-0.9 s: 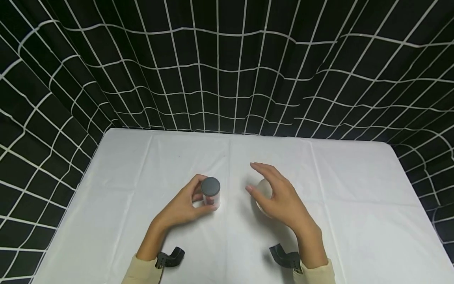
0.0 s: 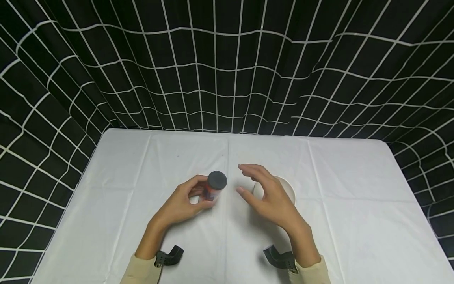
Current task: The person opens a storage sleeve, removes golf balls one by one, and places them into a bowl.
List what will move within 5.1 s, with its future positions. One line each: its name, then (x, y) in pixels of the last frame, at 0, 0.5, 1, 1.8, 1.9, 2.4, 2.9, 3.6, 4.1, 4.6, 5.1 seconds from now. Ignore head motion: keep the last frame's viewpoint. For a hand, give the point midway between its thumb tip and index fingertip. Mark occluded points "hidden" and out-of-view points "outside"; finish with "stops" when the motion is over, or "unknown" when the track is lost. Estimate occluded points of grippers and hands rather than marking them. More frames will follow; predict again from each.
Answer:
clear plastic storage sleeve: (211, 192) (209, 190) (209, 190) (207, 190) (207, 190) (205, 189) (206, 191) (198, 184) stops
round dark gray cap: (217, 181) (226, 185) (230, 189) (230, 194) (229, 193) (227, 191) (229, 194) (232, 184) (216, 197) (221, 200) (222, 201)
orange golf ball: (214, 188) (217, 187) (220, 189) (220, 192) (220, 192) (217, 190) (218, 193) (208, 182) stops
blue golf ball: (209, 194) (206, 191) (207, 190) (206, 189) (207, 189) (203, 189) (204, 191) (194, 185) stops
orange golf ball: hidden (198, 195) (195, 193) (193, 191) (193, 191) (191, 190) (193, 192) (183, 189) stops
left hand: (225, 189) (225, 188) (223, 187) (221, 186) (220, 185) (218, 186) (219, 187) (212, 182) stops
right hand: (247, 176) (240, 179) (236, 185) (236, 191) (235, 190) (233, 188) (235, 192) (238, 181) (224, 192) (229, 193) (230, 195)

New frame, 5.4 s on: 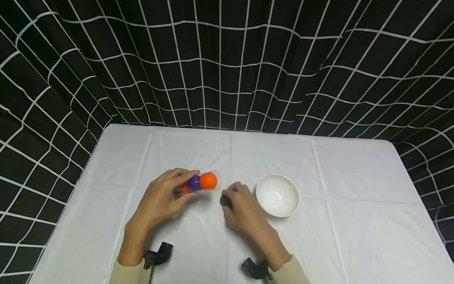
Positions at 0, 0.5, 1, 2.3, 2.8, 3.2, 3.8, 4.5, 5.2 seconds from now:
orange golf ball: (208, 181) (209, 181) (216, 184) (224, 185) (233, 183) (248, 179) (269, 180) (281, 183) (279, 192)
right hand: (235, 195) (231, 181) (232, 180) (232, 179) (241, 174) (252, 172) (271, 175) (282, 179) (280, 185)

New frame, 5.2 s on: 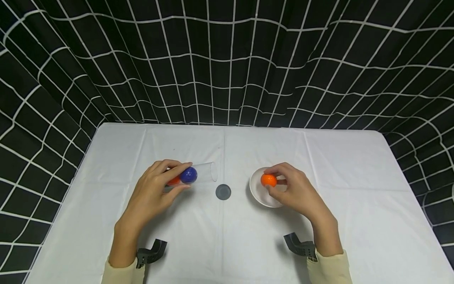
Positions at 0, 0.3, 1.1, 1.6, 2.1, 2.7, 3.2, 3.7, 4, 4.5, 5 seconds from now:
clear plastic storage sleeve: (192, 174) (192, 174) (194, 177) (199, 180) (199, 180) (197, 180) stops
orange golf ball: (268, 181) (260, 190) stops
blue golf ball: (188, 175) (188, 175) (191, 177) (195, 180) (197, 181) (195, 181) (202, 181) (219, 182) (221, 182) (229, 178) (247, 173)
orange golf ball: (174, 178) (173, 178) (176, 180) (179, 180) (180, 180) (179, 179) (180, 179) (195, 180) (203, 180) (194, 179) (177, 178)
left hand: (204, 173) (204, 173) (207, 175) (211, 178) (212, 179) (211, 179) (211, 179) (211, 179) stops
right hand: (273, 178) (275, 175) (261, 170) (240, 175) (235, 177) (233, 178) (233, 177) (232, 178) (233, 178) (241, 174) (257, 170)

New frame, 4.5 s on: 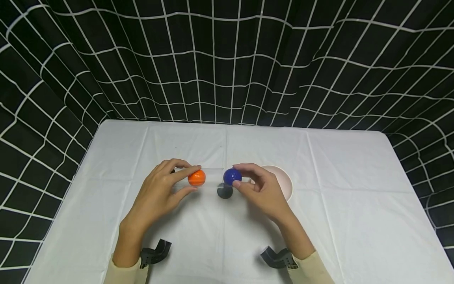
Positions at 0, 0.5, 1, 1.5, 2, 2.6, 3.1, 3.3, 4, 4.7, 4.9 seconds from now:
blue golf ball: (232, 177) (251, 172) (267, 171) (276, 175) (282, 179) (274, 194) stops
orange golf ball: (196, 177) (179, 177) stops
right hand: (243, 174) (260, 170) (274, 168) (279, 169) (284, 174) (286, 172) (281, 170) (276, 170) (249, 175) (238, 178) (238, 177)

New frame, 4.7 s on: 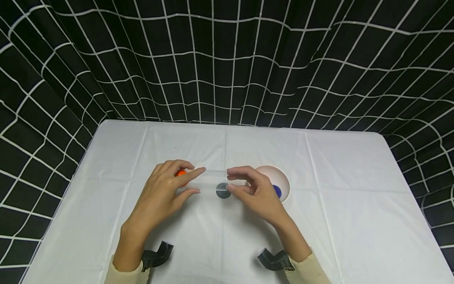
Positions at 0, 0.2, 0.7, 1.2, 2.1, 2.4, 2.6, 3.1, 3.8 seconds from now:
orange golf ball: (181, 177) (181, 177) (185, 178) (210, 180) (236, 175) (250, 170) (258, 168) (272, 168) (274, 172)
right hand: (237, 177) (237, 176) (234, 177) (234, 177) (246, 171) (258, 167) (266, 165) (276, 166) (279, 171)

